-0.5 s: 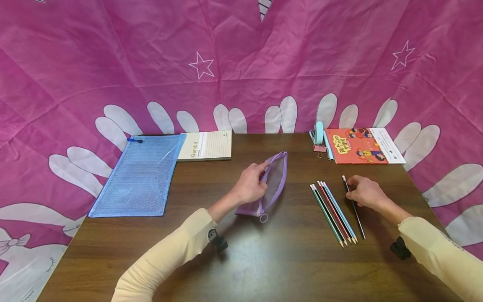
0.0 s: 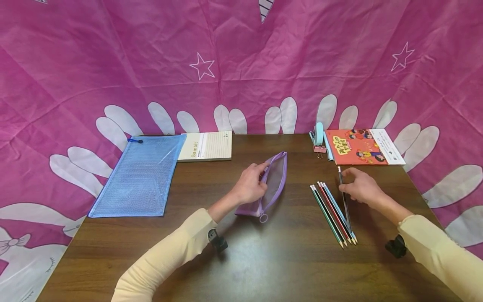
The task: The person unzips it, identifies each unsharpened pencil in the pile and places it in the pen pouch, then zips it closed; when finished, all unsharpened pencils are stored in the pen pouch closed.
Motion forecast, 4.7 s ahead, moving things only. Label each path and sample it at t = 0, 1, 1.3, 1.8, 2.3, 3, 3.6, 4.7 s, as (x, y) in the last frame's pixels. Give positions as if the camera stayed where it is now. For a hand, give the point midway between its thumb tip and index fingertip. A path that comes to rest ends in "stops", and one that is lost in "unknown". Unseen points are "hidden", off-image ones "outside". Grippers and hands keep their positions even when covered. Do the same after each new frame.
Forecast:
black unsharpened pencil: (345, 201) (313, 175) (303, 172) (290, 169) (281, 171) (276, 177) (273, 178) hidden
right hand: (340, 182) (318, 160) (309, 156) (296, 154) (287, 156) (279, 165) (279, 167) (273, 174)

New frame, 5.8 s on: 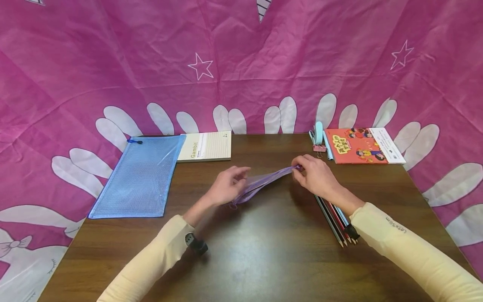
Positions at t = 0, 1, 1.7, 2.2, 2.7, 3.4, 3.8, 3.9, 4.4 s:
purple mesh pen pouch: (262, 184) (265, 175) (271, 175) (272, 173) (273, 174) (275, 172) (265, 177) stops
left hand: (245, 176) (234, 182) (234, 185) (235, 183) (235, 183) (237, 180) (230, 178) (227, 178) (227, 183)
right hand: (292, 170) (278, 172) (228, 184) (229, 186) (229, 185) (243, 179) (275, 171) (286, 170) (304, 179)

